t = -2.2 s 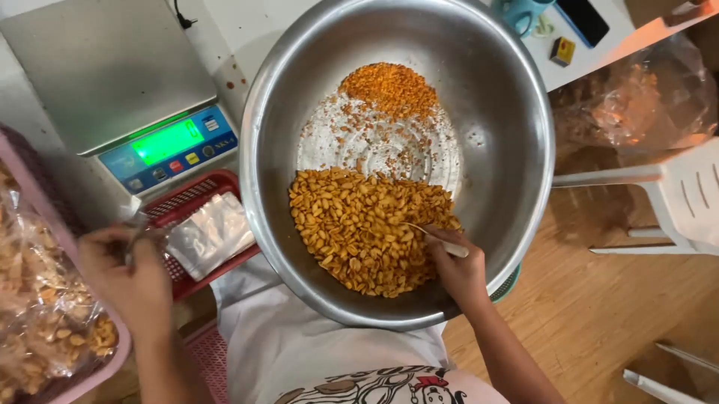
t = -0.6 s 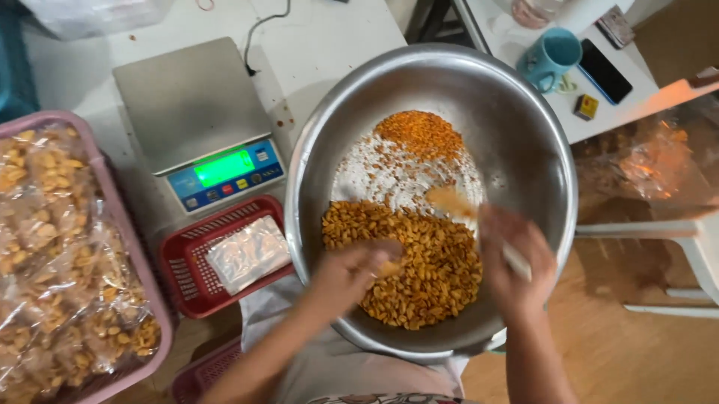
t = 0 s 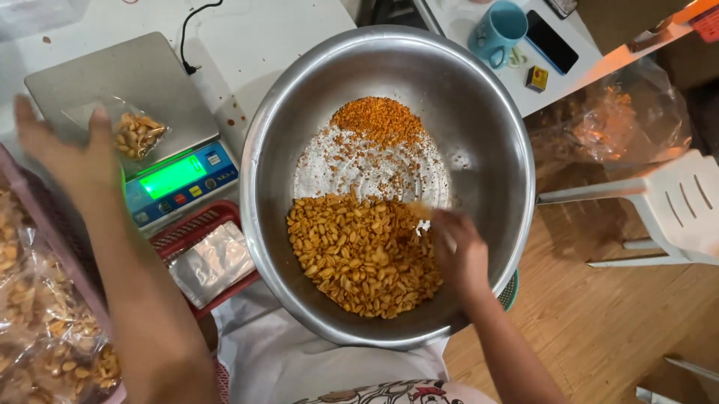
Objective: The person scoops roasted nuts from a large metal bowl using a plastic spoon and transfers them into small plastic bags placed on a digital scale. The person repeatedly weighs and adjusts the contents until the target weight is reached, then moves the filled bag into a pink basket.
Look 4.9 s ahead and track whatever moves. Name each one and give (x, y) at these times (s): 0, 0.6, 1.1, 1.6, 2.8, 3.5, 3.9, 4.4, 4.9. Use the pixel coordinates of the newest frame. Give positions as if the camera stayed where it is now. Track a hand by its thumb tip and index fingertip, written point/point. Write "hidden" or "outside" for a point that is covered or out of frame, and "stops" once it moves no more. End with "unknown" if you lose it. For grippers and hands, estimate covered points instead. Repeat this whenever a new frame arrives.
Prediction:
white plastic spoon: (433, 222) (433, 253) (412, 248) (367, 273) (403, 229) (473, 229) (445, 231) (346, 242) (412, 247)
small clear plastic bag: (129, 131) (129, 131) (129, 131) (129, 131) (129, 131) (130, 121) (137, 130) (359, 298) (148, 113)
small clear plastic bag: hidden (185, 258) (249, 275) (339, 277) (273, 252) (144, 125) (132, 125) (114, 126) (114, 126)
left hand: (99, 112)/(20, 102) (196, 258)/(176, 255) (246, 264)/(255, 256) (347, 282)/(351, 240) (311, 272)/(286, 260) (109, 117)/(110, 123) (87, 138)/(91, 126) (343, 258)/(374, 266) (99, 88)/(94, 85)
right hand: (438, 231)/(434, 215) (445, 270)/(440, 260) (421, 242)/(415, 238) (375, 282)/(364, 266) (412, 228)/(409, 216) (483, 241)/(483, 212) (452, 238)/(449, 214) (355, 237)/(349, 229) (417, 240)/(412, 238)

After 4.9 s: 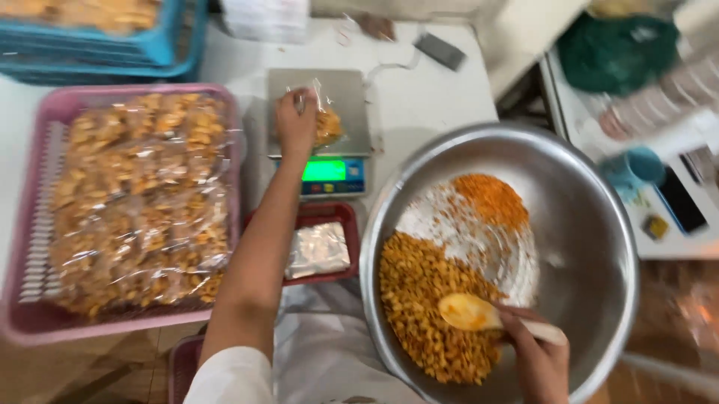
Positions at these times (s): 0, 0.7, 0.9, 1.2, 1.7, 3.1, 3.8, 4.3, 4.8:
white plastic spoon: (497, 319) (466, 279) (477, 303) (487, 331) (488, 305) (469, 284) (520, 293) (539, 331) (492, 304)
small clear plastic bag: (322, 121) (331, 127) (331, 127) (331, 127) (331, 127) (331, 113) (436, 302) (332, 130) (332, 129)
small clear plastic bag: hidden hidden hidden (295, 235) (389, 301) hidden (324, 117) (324, 117) (346, 137)
left hand: (312, 93)/(306, 90) (288, 163)/(278, 153) (314, 254)/(306, 232) (301, 232)/(290, 224) (396, 296)/(404, 299) (314, 105)/(295, 111) (432, 329)/(448, 273) (334, 137)/(336, 136) (336, 127)/(336, 126)
right hand: (504, 315)/(498, 310) (472, 286)/(461, 269) (482, 311)/(475, 289) (485, 327)/(481, 321) (497, 301)/(492, 299) (470, 287)/(468, 273) (534, 299)/(532, 286) (554, 325)/(544, 321) (500, 309)/(495, 298)

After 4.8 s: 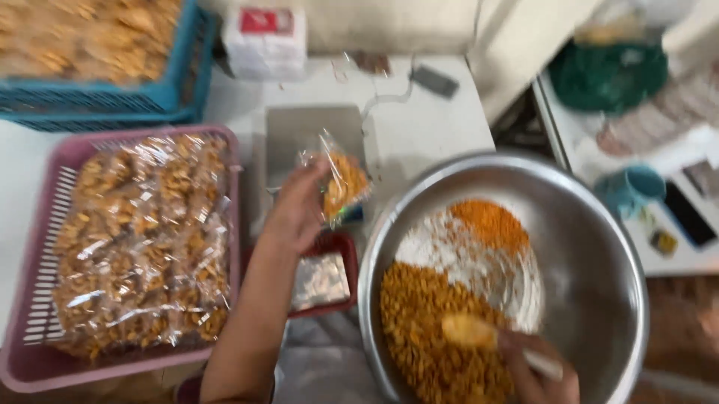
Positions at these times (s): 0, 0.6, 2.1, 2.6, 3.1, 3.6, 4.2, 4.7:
white plastic spoon: (498, 341) (476, 317) (510, 342) (507, 330) (483, 378) (484, 348) (473, 356) (585, 358)
small clear plastic bag: (329, 169) (327, 170) (315, 156) (165, 154) hidden hidden hidden hidden
small clear plastic bag: (340, 180) (442, 360) (317, 164) stops
small clear plastic bag: hidden hidden hidden hidden (300, 279) (294, 277) (419, 356) (384, 201)
left hand: (330, 171)/(330, 170) (447, 341)/(459, 331) (292, 124)/(290, 123) (182, 172)/(172, 168) (314, 284)/(301, 268) (297, 276)/(295, 258) (433, 364)/(445, 320) (368, 189)/(369, 179)
right hand: (506, 347)/(501, 335) (485, 319)/(481, 307) (520, 336)/(518, 329) (516, 332)/(516, 320) (490, 377)/(486, 368) (490, 346)/(483, 341) (484, 374)/(484, 355) (598, 379)/(602, 357)

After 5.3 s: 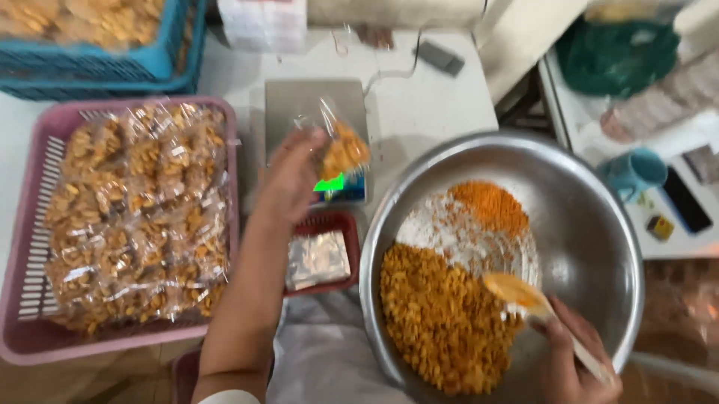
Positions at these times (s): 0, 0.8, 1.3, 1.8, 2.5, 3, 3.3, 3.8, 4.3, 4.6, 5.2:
white plastic spoon: (545, 316) (468, 289) (494, 303) (488, 301) (555, 313) (566, 317) (549, 317) (521, 346) (454, 332) (460, 321) (503, 326)
small clear plastic bag: (339, 146) (436, 333) (320, 149) (314, 143) (307, 134) stops
small clear plastic bag: (355, 162) (312, 145) (323, 152) (337, 161) (409, 278) (234, 74) (89, 133) hidden hidden hidden hidden
small clear plastic bag: hidden hidden hidden hidden hidden hidden hidden hidden (298, 236) (368, 296) (428, 300)
left hand: (324, 133)/(335, 135) (447, 316)/(458, 307) (294, 135)/(311, 123) (312, 151)/(317, 157) (403, 248)/(416, 256) (229, 73)/(218, 69) (105, 126)/(93, 125) (310, 254)/(309, 236) (294, 247)/(285, 238) (361, 287)/(367, 292) (444, 309)/(456, 275)
right hand: (551, 320)/(551, 302) (477, 290)/(472, 278) (503, 299)/(496, 293) (502, 298)/(496, 292) (562, 317)/(568, 304) (576, 327)/(568, 310) (557, 319)/(553, 304) (517, 346)/(515, 330) (461, 327)/(458, 318) (472, 319)/(466, 310) (515, 361)/(512, 337)

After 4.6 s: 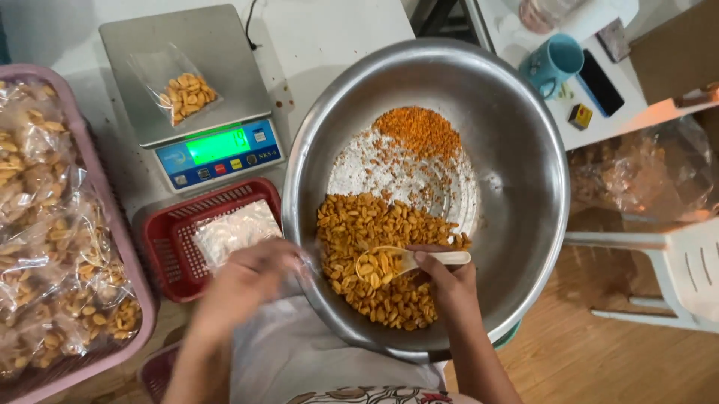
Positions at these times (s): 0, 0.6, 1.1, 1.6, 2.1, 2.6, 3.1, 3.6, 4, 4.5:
white plastic spoon: (409, 260) (447, 259) (527, 244) (517, 248) (509, 253) (411, 275) (438, 246) (477, 250) (513, 243) (451, 244)
small clear plastic bag: (182, 91) (182, 91) (172, 80) outside hidden hidden hidden hidden hidden hidden
small clear plastic bag: (301, 267) (368, 253) (186, 85) (179, 95) (179, 95) (179, 95) (179, 95) (179, 95) (157, 84) (307, 243)
small clear plastic bag: hidden hidden hidden hidden hidden (218, 216) (354, 291) (370, 263) (185, 98) (185, 98)
left hand: (291, 259)/(299, 262) (384, 260)/(392, 219) (148, 58)/(153, 60) outside (175, 197)/(139, 160) (206, 231)/(193, 230) (353, 295)/(360, 294) (374, 233)/(391, 232) (127, 54)/(125, 53) (317, 228)/(322, 210)
right hand: (419, 256)/(413, 247) (462, 290)/(457, 267) (536, 261)/(537, 234) unknown

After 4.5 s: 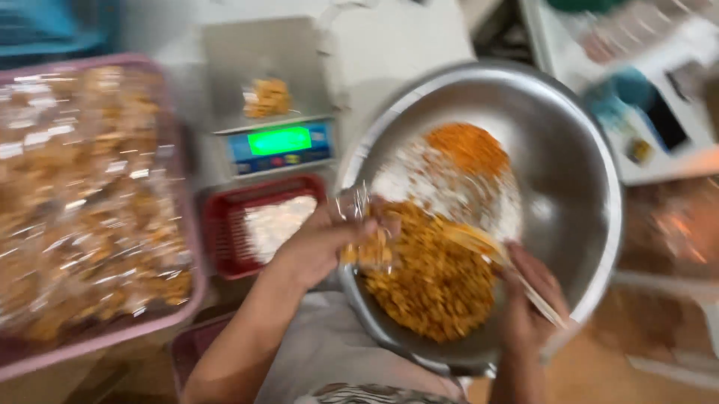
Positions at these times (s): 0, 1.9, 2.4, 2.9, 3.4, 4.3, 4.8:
white plastic spoon: (500, 260) (645, 300) (474, 249) (450, 252) (493, 255) (464, 244) (494, 305)
small clear plastic bag: (364, 238) (273, 92) (273, 92) (273, 92) (265, 89) (75, 96) hidden
small clear plastic bag: (267, 94) (318, 125) (438, 296) (430, 310) (280, 95) (272, 99) (272, 99)
left hand: (373, 226)/(378, 210) (308, 115)/(316, 106) (443, 295)/(455, 255) (429, 265)/(450, 281) (261, 70)/(265, 71) (117, 119)/(80, 95) (278, 218)/(266, 212)
right hand: (509, 269)/(516, 252) (632, 287)/(642, 280) (485, 252)/(479, 237) (458, 249)/(450, 238) (504, 255)/(499, 244) (468, 251)/(467, 234) (499, 307)/(498, 290)

